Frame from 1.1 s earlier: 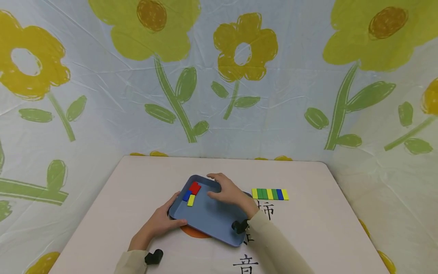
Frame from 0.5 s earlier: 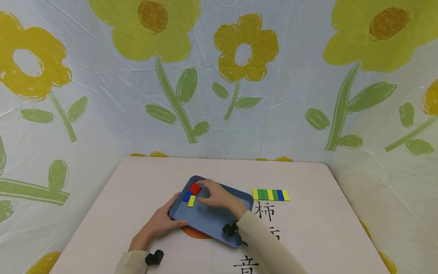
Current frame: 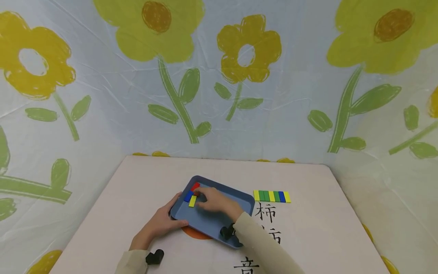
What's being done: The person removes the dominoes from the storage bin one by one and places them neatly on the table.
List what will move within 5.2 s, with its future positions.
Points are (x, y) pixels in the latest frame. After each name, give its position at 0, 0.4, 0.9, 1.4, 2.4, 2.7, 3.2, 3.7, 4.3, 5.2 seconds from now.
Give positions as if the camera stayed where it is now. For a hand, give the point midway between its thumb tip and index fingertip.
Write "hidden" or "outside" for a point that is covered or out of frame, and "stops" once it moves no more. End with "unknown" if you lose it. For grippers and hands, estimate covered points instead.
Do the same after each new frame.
red domino: (198, 192) (203, 198) (204, 199) (204, 199) (209, 198) (208, 198) (215, 194) (237, 190) (259, 189) (288, 196)
right hand: (195, 200) (201, 203) (204, 199) (203, 201) (208, 199) (207, 201) (214, 195) (236, 192) (258, 190) (287, 198)

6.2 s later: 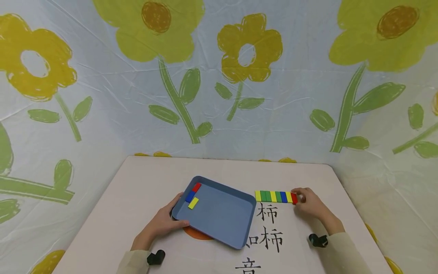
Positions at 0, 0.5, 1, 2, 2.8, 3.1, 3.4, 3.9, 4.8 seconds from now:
blue domino: (190, 196) (190, 196) (190, 196) (190, 196) (190, 196) (190, 196) (190, 196) (190, 196) (198, 201)
yellow domino: (194, 202) (194, 202) (194, 202) (194, 202) (194, 202) (194, 202) (194, 202) (194, 202) (202, 206)
right hand: (297, 200) (296, 201) (294, 199) (290, 187) (239, 180) (223, 182) (210, 190) (196, 198) (198, 203)

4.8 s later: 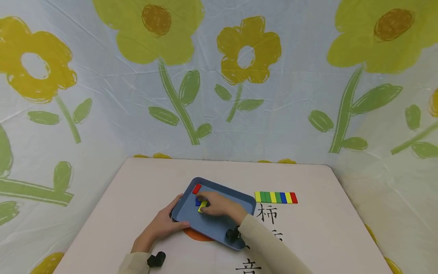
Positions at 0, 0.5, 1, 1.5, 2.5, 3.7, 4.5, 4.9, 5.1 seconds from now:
blue domino: (198, 202) (209, 201) (210, 202) (210, 202) (227, 196) (272, 194) (293, 193) (298, 195) (301, 196)
right hand: (198, 204) (209, 202) (209, 203) (209, 204) (226, 198) (272, 196) (293, 195) (299, 198) (301, 199)

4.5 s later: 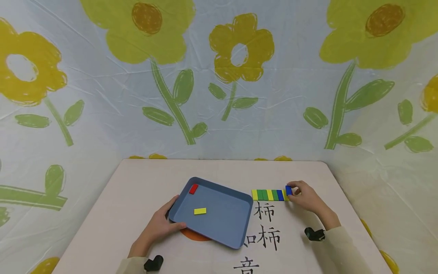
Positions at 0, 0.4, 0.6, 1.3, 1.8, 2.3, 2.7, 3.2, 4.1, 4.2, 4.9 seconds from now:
blue domino: (289, 190) (294, 192) stops
right hand: (289, 193) (295, 195) (298, 197) (297, 197) (296, 197) (296, 197) (296, 197) (285, 188) (222, 187) (218, 189) (199, 210)

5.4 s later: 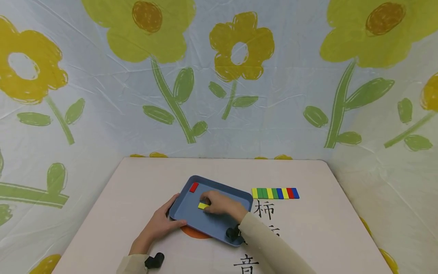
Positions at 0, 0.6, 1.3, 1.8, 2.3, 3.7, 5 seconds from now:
yellow domino: (203, 206) (204, 206) (204, 207) (209, 204) (221, 195) (283, 189) (301, 193)
right hand: (201, 208) (202, 206) (203, 208) (208, 207) (221, 197) (283, 191) (302, 196)

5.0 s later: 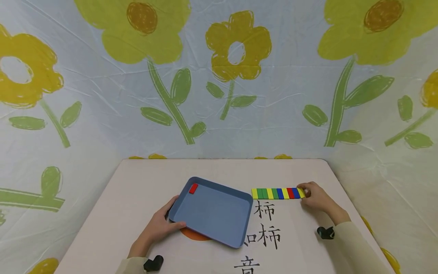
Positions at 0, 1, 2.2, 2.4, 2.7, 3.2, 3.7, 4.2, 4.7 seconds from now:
red domino: (193, 188) (193, 188) (193, 188) (193, 188) (193, 188) (192, 190) (191, 191) (196, 198) (197, 198)
right hand: (302, 196) (291, 183) (218, 182) (209, 184) (199, 188) (189, 199) (189, 199) (195, 202) (196, 199)

